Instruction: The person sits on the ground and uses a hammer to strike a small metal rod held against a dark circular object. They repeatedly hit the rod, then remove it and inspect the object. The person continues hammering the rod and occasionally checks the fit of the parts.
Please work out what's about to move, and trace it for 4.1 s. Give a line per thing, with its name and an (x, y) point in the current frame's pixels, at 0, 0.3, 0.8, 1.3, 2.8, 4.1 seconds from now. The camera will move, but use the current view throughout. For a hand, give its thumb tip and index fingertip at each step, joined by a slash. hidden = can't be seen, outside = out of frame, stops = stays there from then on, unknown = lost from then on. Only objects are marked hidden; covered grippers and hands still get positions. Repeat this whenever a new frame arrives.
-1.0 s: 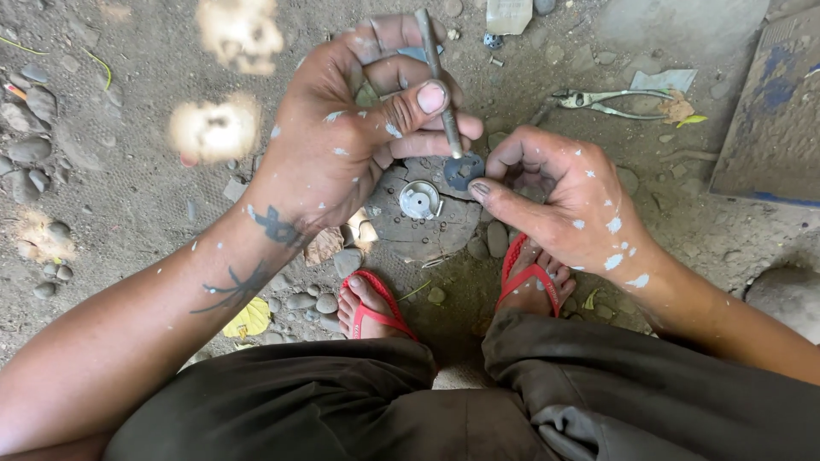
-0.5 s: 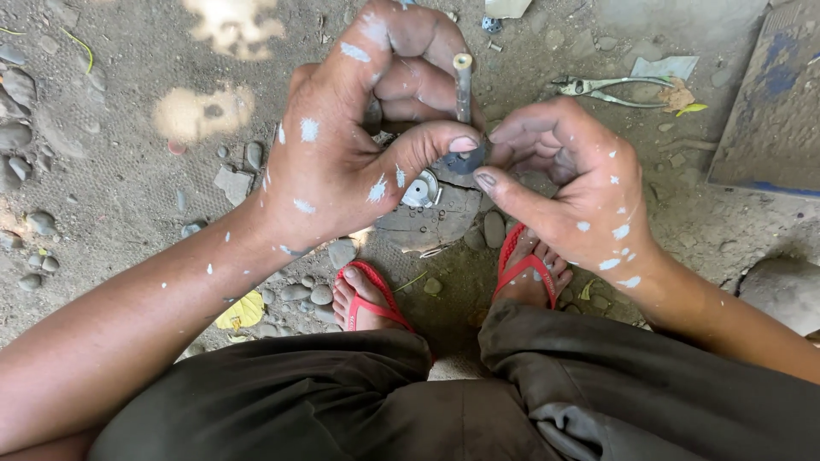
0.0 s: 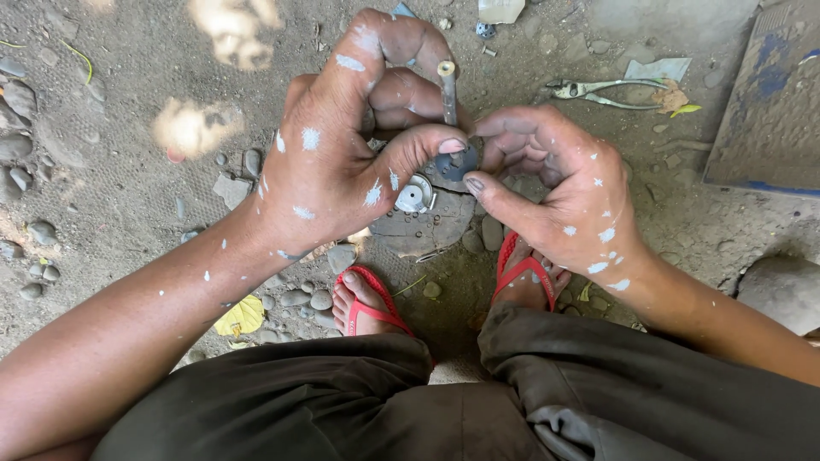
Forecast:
small metal rod: (448, 97) (452, 104) (448, 95) (444, 95) (470, 138) (472, 158)
dark circular disc: (457, 160) (458, 163) (460, 171) (458, 168) (471, 178) (481, 178)
left hand: (458, 142)/(434, 61) (462, 149)/(434, 71) (462, 147)/(432, 58) (458, 148)/(425, 67) (473, 170)/(456, 108) (473, 177)/(466, 130)
right hand: (482, 192)/(482, 137) (476, 195)/(480, 145) (485, 181)/(483, 141) (482, 185)/(483, 154) (495, 173)/(498, 132) (497, 170)/(505, 135)

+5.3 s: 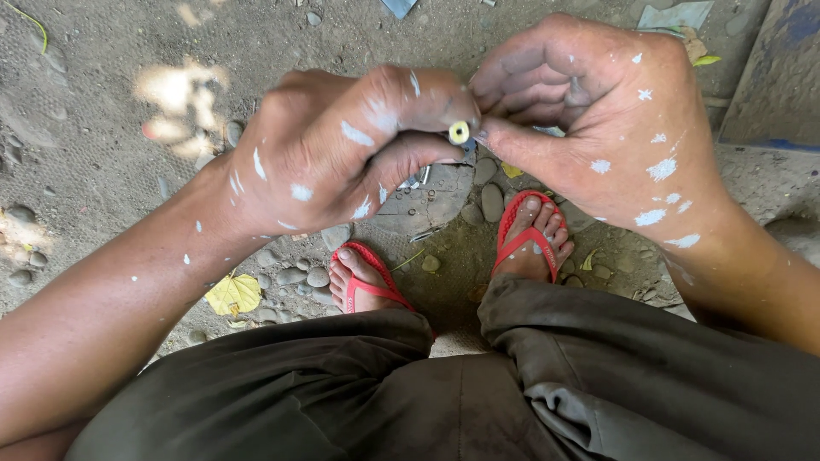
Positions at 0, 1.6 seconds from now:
small metal rod: (459, 133) (462, 197)
left hand: (452, 154)/(453, 117) (390, 205)/(434, 182)
right hand: (498, 136)/(489, 97) outside/(784, 130)

